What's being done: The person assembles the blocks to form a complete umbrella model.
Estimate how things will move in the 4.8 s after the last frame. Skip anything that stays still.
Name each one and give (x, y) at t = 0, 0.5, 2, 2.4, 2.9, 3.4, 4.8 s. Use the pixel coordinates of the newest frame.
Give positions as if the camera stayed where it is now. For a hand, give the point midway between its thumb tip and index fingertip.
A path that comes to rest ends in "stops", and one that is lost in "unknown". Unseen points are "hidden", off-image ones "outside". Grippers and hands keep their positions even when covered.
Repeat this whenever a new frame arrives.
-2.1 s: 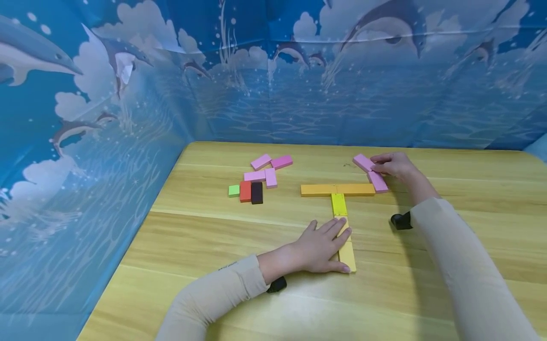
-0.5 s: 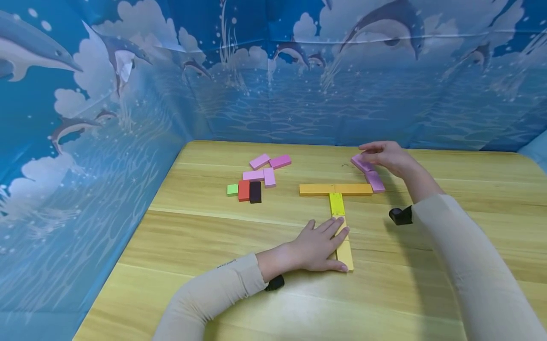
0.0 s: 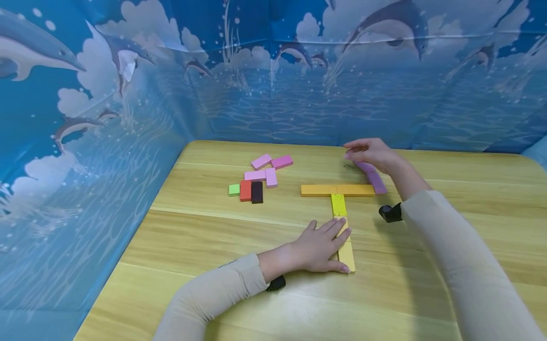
dark pink block: (282, 162) (282, 162) (281, 162) (283, 165) (295, 164) (312, 159) (342, 154)
right hand: (352, 151) (335, 152) (291, 160) (294, 165) (306, 163) (324, 160) (354, 155)

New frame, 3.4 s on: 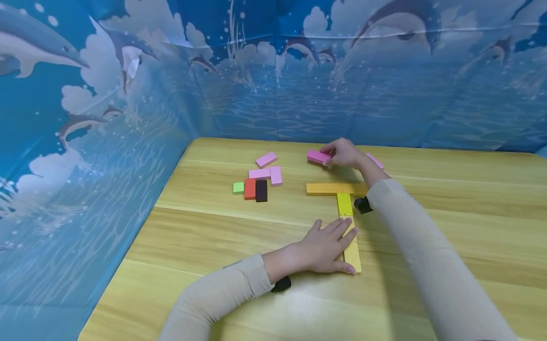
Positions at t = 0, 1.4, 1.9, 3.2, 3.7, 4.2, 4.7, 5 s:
dark pink block: (318, 157) (348, 152) (348, 154) stops
right hand: (330, 158) (360, 154) (361, 155) (362, 154) (363, 155) (367, 153) (371, 156) (371, 163)

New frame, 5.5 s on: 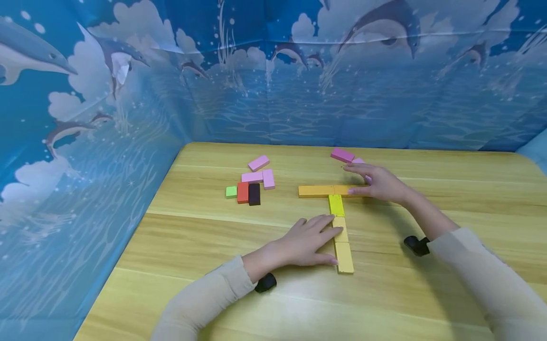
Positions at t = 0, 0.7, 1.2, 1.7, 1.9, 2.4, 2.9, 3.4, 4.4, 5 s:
light pink block: (268, 179) (268, 179) (268, 179) (268, 179) (268, 179) (268, 179) (270, 178) (280, 184) (291, 185) (293, 185)
right hand: (354, 180) (341, 208) (341, 211) stops

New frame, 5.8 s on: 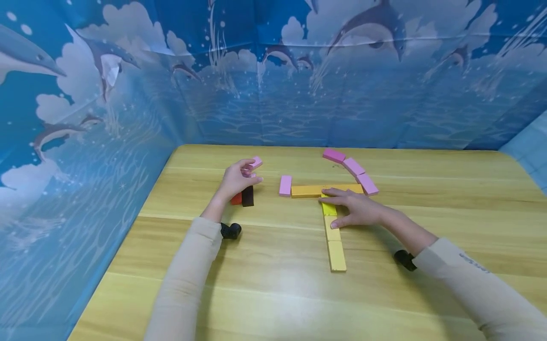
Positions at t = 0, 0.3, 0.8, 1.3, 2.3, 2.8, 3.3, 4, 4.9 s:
light pink block: (255, 163) (255, 163) (253, 163) (253, 163) (265, 161) (279, 163) (291, 164) (293, 167) (297, 167)
left hand: (268, 169) (258, 166) (257, 164) (257, 164) (271, 161) (285, 164) (296, 165) (298, 168) (301, 168)

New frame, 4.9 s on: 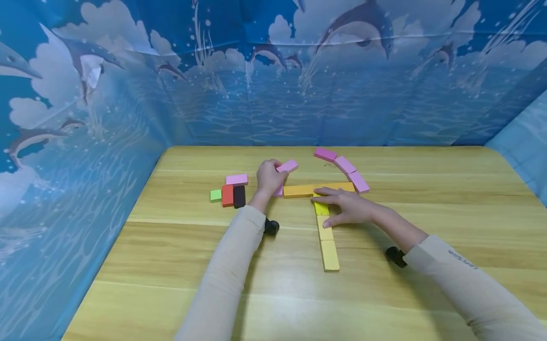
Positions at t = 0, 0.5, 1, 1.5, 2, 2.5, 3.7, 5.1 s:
light pink block: (237, 179) (237, 179) (237, 179) (237, 179) (237, 179) (239, 180) (238, 179) (249, 168)
left hand: (293, 168) (287, 164) (262, 157) (230, 165) (234, 177) (247, 176) (244, 180) (256, 168)

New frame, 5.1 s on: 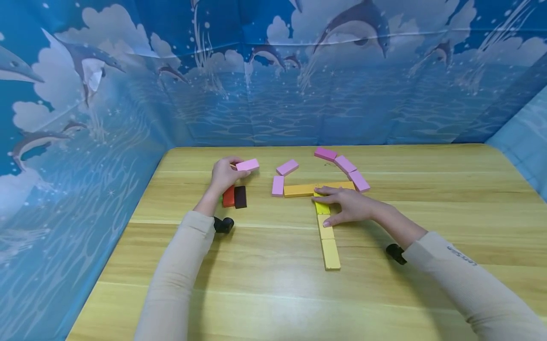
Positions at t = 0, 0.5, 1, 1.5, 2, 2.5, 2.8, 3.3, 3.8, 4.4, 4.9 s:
light pink block: (248, 166) (258, 162) (275, 159) (290, 159) (298, 159) (302, 157) (305, 157) stops
left hand: (256, 168) (265, 164) (282, 162) (298, 162) (305, 162) (309, 159) (312, 158) (312, 156) (313, 158) (311, 159) (305, 157)

